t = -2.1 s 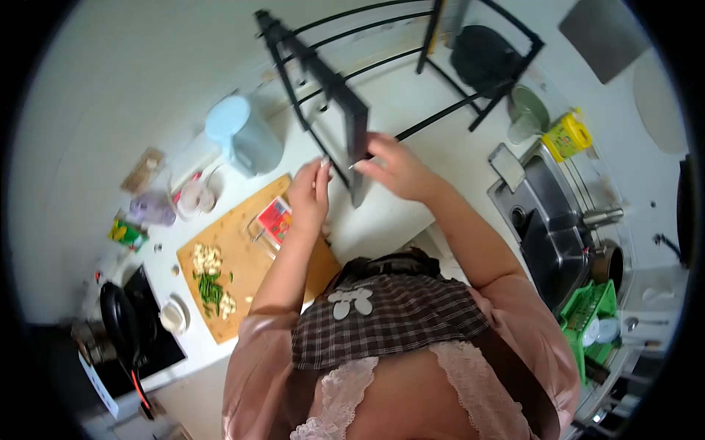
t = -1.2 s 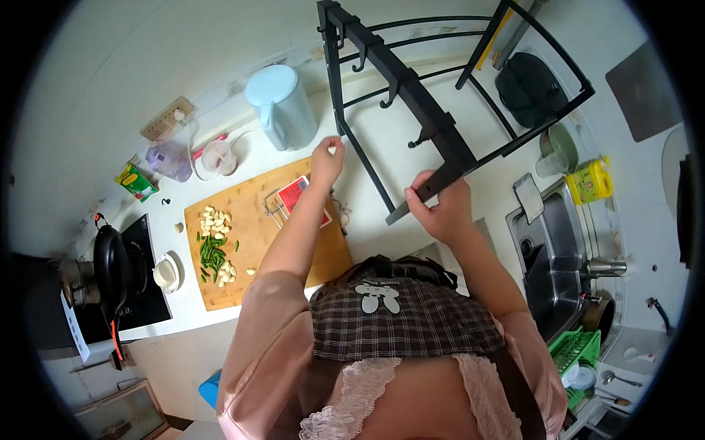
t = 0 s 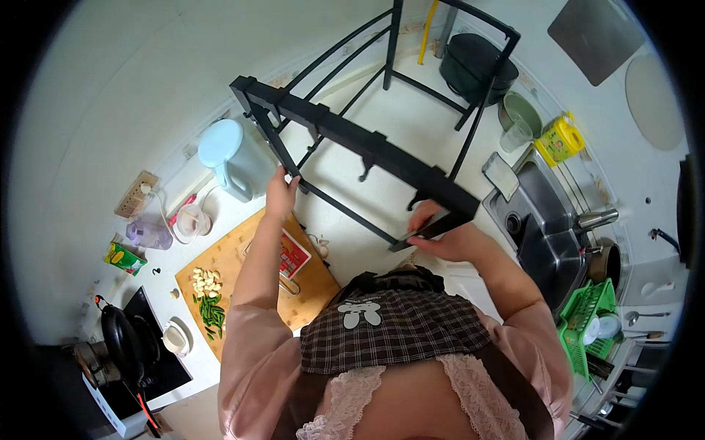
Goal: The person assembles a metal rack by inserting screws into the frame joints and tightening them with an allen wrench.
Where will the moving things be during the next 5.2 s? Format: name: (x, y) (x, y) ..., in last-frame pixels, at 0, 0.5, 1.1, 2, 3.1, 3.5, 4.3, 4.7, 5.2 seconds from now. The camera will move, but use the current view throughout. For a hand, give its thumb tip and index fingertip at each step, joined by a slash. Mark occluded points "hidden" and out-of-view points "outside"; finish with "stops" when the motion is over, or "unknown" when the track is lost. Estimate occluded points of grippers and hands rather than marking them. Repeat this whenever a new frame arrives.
black metal rack: (374, 126) (428, 127) (442, 166) (414, 129) (401, 114) (401, 104) (431, 100) (437, 103) (429, 105)
small silver allen wrench: hidden hidden hidden hidden hidden (372, 174) (490, 185) (497, 161) (493, 159)
left hand: (297, 177)/(288, 170) (351, 213)/(339, 201) (402, 244)/(402, 229) (271, 79)/(271, 87) (276, 137)/(264, 124) (367, 169)/(368, 157) (483, 166)/(482, 154) (491, 162)/(485, 151) (483, 164)/(479, 155)
right hand: (415, 241)/(417, 228) (504, 212)/(511, 189) (571, 160)/(572, 159) (503, 56)/(498, 63) (477, 173)/(478, 169) (482, 157)/(485, 152) (489, 188)/(484, 185) (501, 161)/(498, 158) (497, 158)/(494, 157)

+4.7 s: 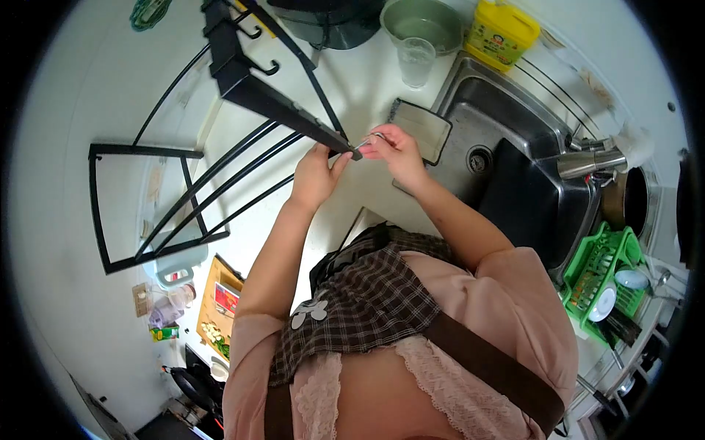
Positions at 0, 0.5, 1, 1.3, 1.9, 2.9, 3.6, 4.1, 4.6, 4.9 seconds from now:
small silver allen wrench: (368, 140) (364, 137) (368, 137) (358, 143) (364, 150) (355, 143) (355, 148) (356, 143) (352, 137) (344, 133)
right hand: (373, 138)/(372, 131) (369, 134)/(368, 130) (369, 133)/(367, 129) (359, 148)/(359, 147) (357, 144)/(355, 143) (353, 150)/(350, 151) (361, 156)/(361, 145) (357, 139)/(359, 142) (351, 130)/(349, 128) (348, 143)/(342, 135)

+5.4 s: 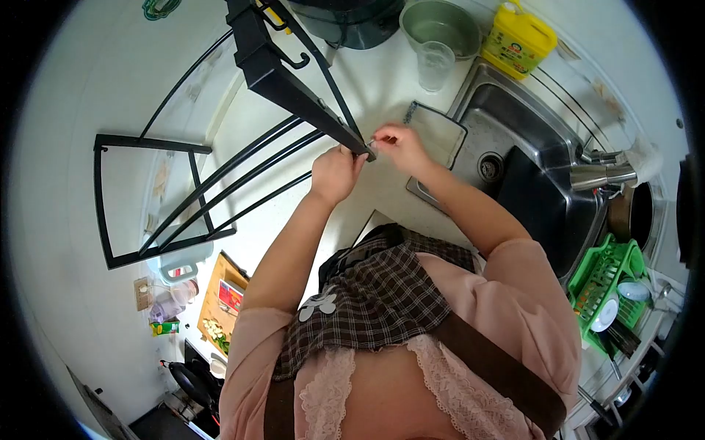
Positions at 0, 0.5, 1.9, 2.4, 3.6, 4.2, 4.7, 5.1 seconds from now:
black metal rack: (242, 143) (242, 144) (278, 154) (255, 163) (237, 163) (231, 172) stops
small silver allen wrench: (372, 143) (368, 145) hidden hidden (231, 259) (235, 261) (233, 256) (225, 258)
left hand: (364, 156)/(352, 155) (365, 158)/(352, 145) (399, 143)/(388, 137) (338, 206)/(352, 205) (229, 261)/(234, 259) (229, 259)/(234, 256) (228, 255)/(231, 254) (225, 260)/(227, 253)
right hand: (376, 142)/(375, 139) (375, 151)/(369, 139) (407, 120)/(406, 108) (354, 212)/(346, 208) (232, 258)/(230, 250) stops

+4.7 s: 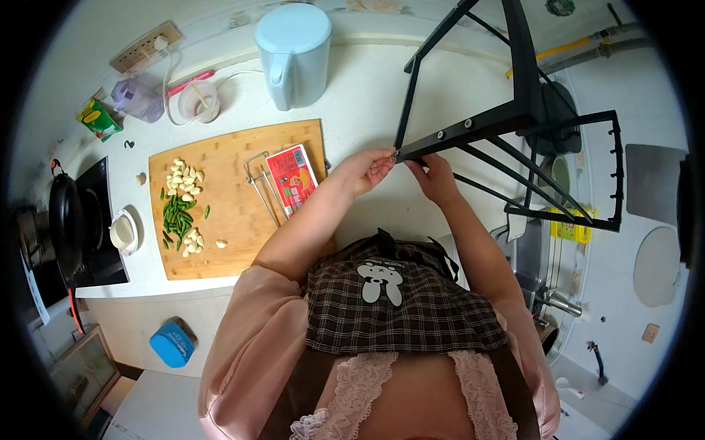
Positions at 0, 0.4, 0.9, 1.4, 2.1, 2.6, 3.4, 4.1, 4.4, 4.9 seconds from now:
small silver allen wrench: (393, 156) (385, 149) (388, 155) (385, 139) (390, 149) (388, 138) (390, 138) (393, 148) (395, 154) (394, 144)
left hand: (390, 150)/(391, 153) (391, 152)/(387, 146) (387, 154)/(388, 151) (390, 144)/(389, 147) (394, 138)/(389, 143) (395, 137)/(389, 145) (394, 147)/(399, 139) (398, 137)/(399, 150) (398, 128)/(397, 148) (398, 137)/(392, 145)

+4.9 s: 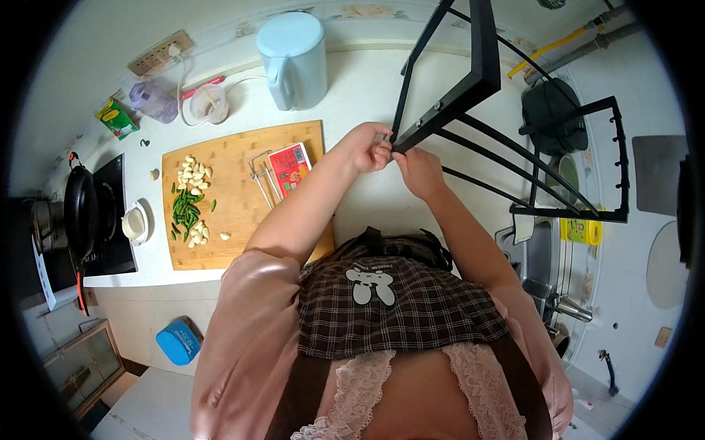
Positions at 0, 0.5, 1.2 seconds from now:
left hand: (390, 132)/(385, 140) (385, 150)/(388, 150) (382, 157)/(389, 165)

